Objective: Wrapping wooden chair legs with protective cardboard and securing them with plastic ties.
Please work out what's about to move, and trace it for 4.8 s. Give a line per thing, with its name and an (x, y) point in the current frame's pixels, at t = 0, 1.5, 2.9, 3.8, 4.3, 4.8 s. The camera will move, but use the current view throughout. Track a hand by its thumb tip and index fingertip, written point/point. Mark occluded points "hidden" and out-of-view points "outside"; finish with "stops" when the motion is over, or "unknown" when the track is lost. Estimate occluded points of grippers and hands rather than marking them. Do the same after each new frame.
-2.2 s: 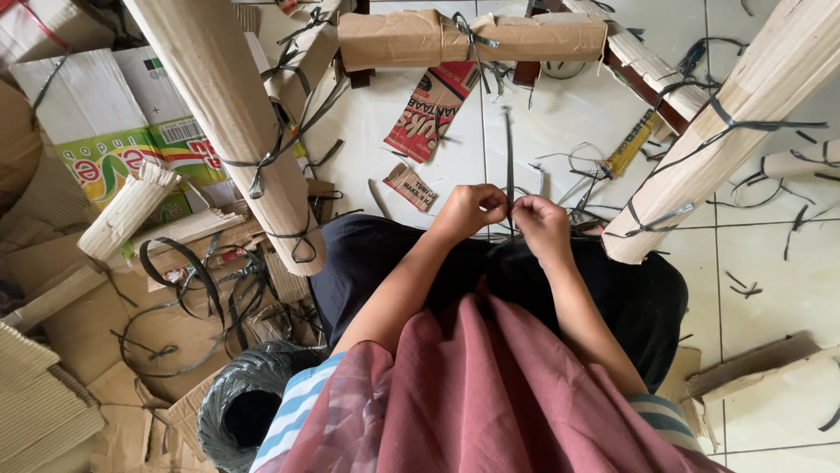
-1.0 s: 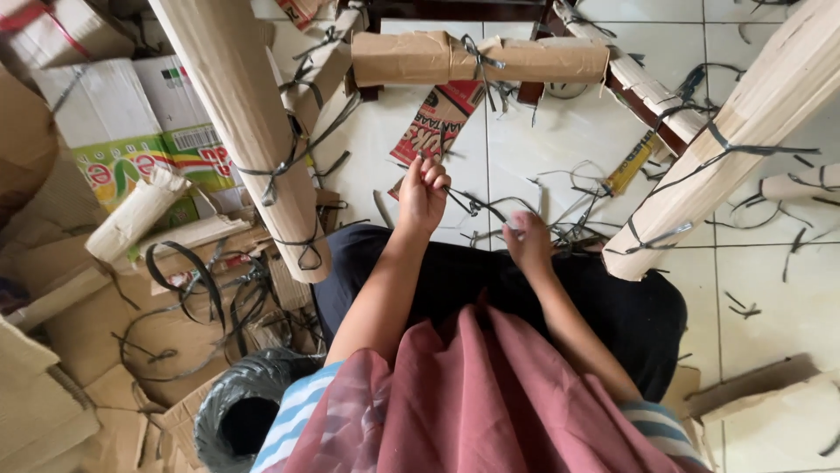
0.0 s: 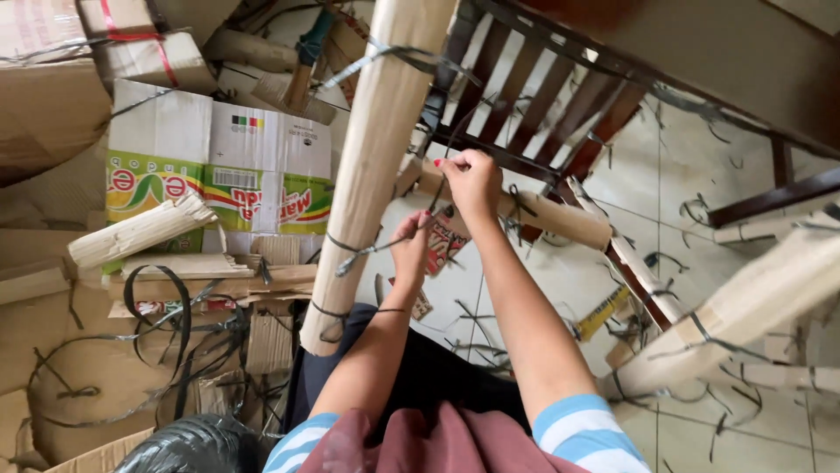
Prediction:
black plastic tie strip: (437, 194) (434, 217) (446, 202) (444, 188) stops
left hand: (427, 216)/(430, 214) (434, 223)/(439, 222) (437, 185)/(438, 178) (439, 189)/(436, 181) (443, 195)/(450, 184) (448, 193)/(450, 182)
right hand: (440, 166)/(450, 167) (434, 193)/(426, 182) (440, 173)/(441, 185) (450, 186)/(445, 185) (450, 180)/(449, 178) (449, 174)/(452, 180)

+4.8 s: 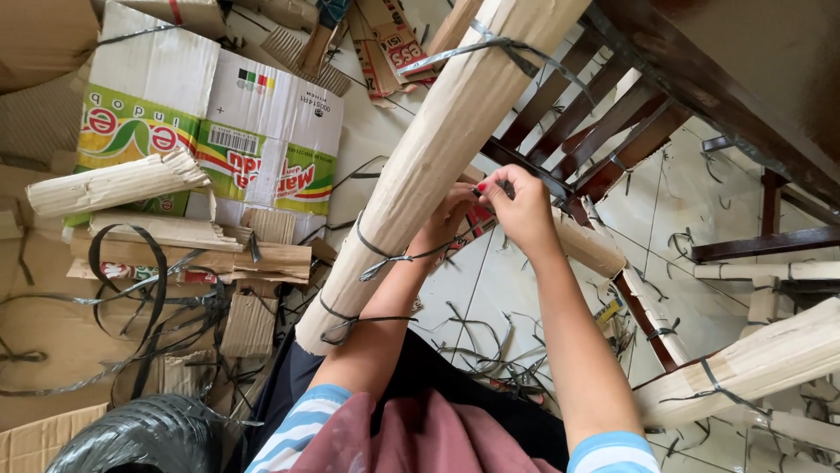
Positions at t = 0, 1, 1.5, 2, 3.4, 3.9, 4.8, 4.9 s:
black plastic tie strip: (476, 193) (471, 185) (465, 186) (467, 179) (460, 178) (459, 183) (470, 180) (471, 178)
left hand: (475, 200)/(480, 190) (446, 204)/(473, 204) (452, 204)/(458, 184) (448, 186)/(473, 185) (461, 185)/(459, 170) (471, 188)/(466, 173) (469, 197)/(464, 198) (470, 194)/(466, 194)
right hand: (481, 181)/(483, 188) (485, 144)/(487, 145) (473, 145)/(476, 161) (469, 172)/(474, 166) (470, 178)/(465, 174) (470, 183)/(470, 184) (479, 163)/(470, 165) (475, 161)/(469, 162)

